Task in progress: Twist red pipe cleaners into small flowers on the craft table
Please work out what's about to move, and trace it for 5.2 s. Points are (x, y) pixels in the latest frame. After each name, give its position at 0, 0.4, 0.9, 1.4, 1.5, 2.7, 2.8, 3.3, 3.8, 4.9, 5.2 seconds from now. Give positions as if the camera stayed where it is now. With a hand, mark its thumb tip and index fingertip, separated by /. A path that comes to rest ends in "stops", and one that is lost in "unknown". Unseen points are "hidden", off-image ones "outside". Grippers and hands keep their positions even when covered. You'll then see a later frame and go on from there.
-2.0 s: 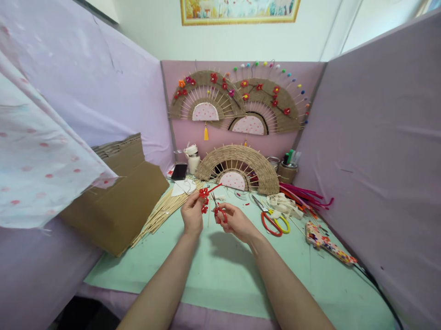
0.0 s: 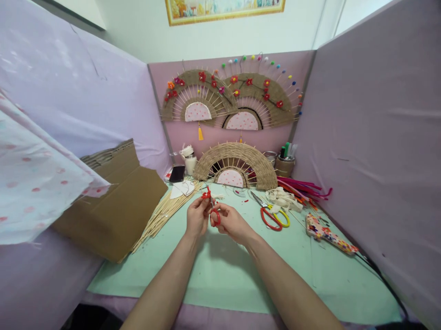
red pipe cleaner flower: (206, 195) (208, 196) (205, 195) (208, 197) (211, 198) (223, 201) (224, 201) (220, 201) (217, 202) stops
small red-handled scissors: (214, 214) (215, 216) (243, 199) (247, 214) hidden hidden hidden (255, 216) stops
left hand: (209, 197)/(209, 198) (210, 198)/(210, 199) (207, 197)/(206, 195) (207, 198)/(209, 195) (209, 199)/(211, 197) (216, 205)/(218, 199) (215, 206)/(217, 198) (218, 204)/(212, 191) (216, 205)/(212, 192) (210, 201)/(214, 197) (214, 203)/(217, 201)
right hand: (210, 214)/(212, 214) (209, 216)/(215, 215) (240, 203)/(243, 196) (250, 211)/(249, 209) (235, 201)/(235, 200) (224, 200)/(226, 202) (226, 200)/(227, 201) (224, 202)/(223, 200) (222, 204)/(220, 201) (224, 203)/(220, 199) (222, 204)/(219, 203)

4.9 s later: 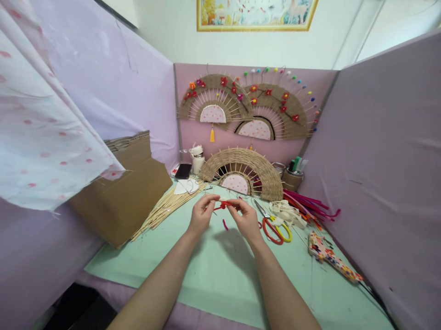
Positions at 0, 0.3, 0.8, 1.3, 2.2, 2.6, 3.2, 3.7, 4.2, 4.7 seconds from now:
red pipe cleaner flower: (223, 204) (222, 205) (225, 213) (228, 214) (233, 204) (235, 203) (227, 207) (227, 207) (222, 211) (191, 195)
left hand: (215, 201)/(220, 198) (220, 204)/(222, 203) (224, 208)/(226, 210) (224, 209)/(228, 211) (229, 213)/(231, 206) (231, 218)/(235, 207) (224, 204)/(226, 204) (196, 192)/(194, 190) (220, 209)/(220, 209) (191, 195)/(191, 197)
right hand: (229, 205)/(226, 202) (227, 207)/(224, 205) (230, 211)/(229, 215) (231, 212)/(230, 215) (233, 206)/(235, 207) (234, 203)/(235, 204) (228, 208)/(229, 211) (229, 208)/(229, 212) (224, 213)/(226, 217) (229, 207)/(227, 210)

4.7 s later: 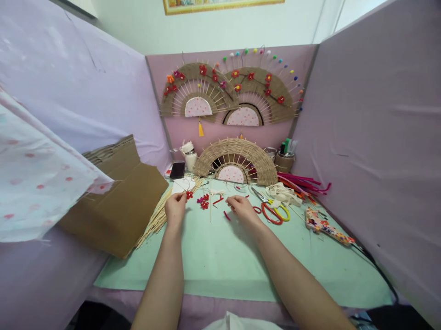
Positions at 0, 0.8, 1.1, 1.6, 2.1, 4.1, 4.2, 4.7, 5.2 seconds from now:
red pipe cleaner flower: (189, 194) (199, 202) (199, 202) (199, 202) (199, 202) (199, 202) (199, 202) hidden hidden
long red pipe cleaner: hidden hidden hidden hidden hidden hidden (318, 98) (204, 194) (179, 248)
left hand: (188, 194)/(189, 195) (180, 189)/(182, 187) (185, 190)/(185, 183) (190, 190)/(189, 182) (192, 189)/(192, 183) (196, 191)/(196, 186) (197, 190)/(198, 185) (227, 212)/(234, 204) (221, 201)/(219, 196)
right hand: (227, 199)/(226, 203) (242, 186)/(238, 193) (243, 186)/(244, 184) (325, 162)/(324, 166) (296, 177)/(293, 179) unknown

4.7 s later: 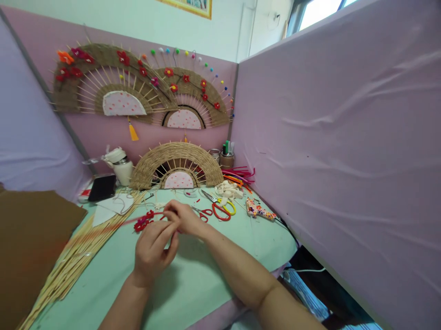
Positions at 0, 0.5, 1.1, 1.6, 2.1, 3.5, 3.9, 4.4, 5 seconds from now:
long red pipe cleaner: (141, 218) (105, 310) (110, 311) (169, 226) (167, 226) (162, 218) (164, 218) (164, 220) (157, 241)
left hand: (173, 232)/(180, 221) (167, 219)/(164, 212) (167, 228)/(169, 225) (163, 228)/(167, 229) (161, 227)/(166, 228) (163, 219)/(162, 222) (164, 219)/(162, 222) (165, 219)/(162, 221) (163, 217)/(156, 222)
right hand: (167, 214)/(166, 215) (167, 227)/(162, 226) (173, 224)/(169, 228) (175, 221)/(174, 224) (173, 225)/(170, 228) (164, 225)/(160, 219) (170, 226)/(165, 227) (168, 225)/(162, 226) (165, 222)/(160, 221)

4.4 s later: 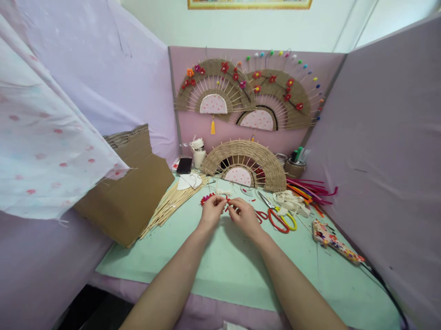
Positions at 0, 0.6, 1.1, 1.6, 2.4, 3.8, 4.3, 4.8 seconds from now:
long red pipe cleaner: (228, 201) (221, 215) (218, 226) (220, 227) (219, 226) (221, 227) (233, 204) (234, 207)
left hand: (229, 200)/(226, 202) (229, 197)/(221, 200) (228, 198)/(225, 199) (231, 200)/(227, 197) (229, 199)/(227, 196) (235, 203)/(231, 203) (236, 203)/(233, 204) (235, 207)/(235, 205)
right hand: (230, 206)/(225, 205) (230, 203)/(225, 200) (228, 204)/(223, 199) (231, 202)/(226, 201) (232, 203)/(227, 200) (234, 201)/(230, 200) (237, 201)/(234, 203) (238, 205)/(235, 208)

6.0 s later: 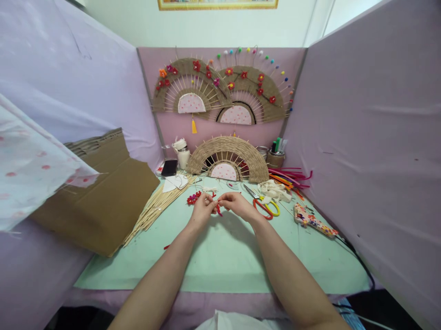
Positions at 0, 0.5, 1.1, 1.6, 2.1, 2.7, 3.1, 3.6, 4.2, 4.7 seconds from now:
long red pipe cleaner: (168, 247) (206, 230) (215, 196) (213, 212) (212, 212) (210, 209) (170, 240) (177, 233) stops
right hand: (219, 203)/(217, 205) (219, 202)/(217, 204) (220, 193)/(219, 198) (218, 198)/(220, 201) (218, 197)/(218, 200) (216, 199)/(218, 202) (218, 198)/(219, 202) (219, 198)/(220, 202) (218, 197)/(219, 203) (223, 192)/(221, 199)

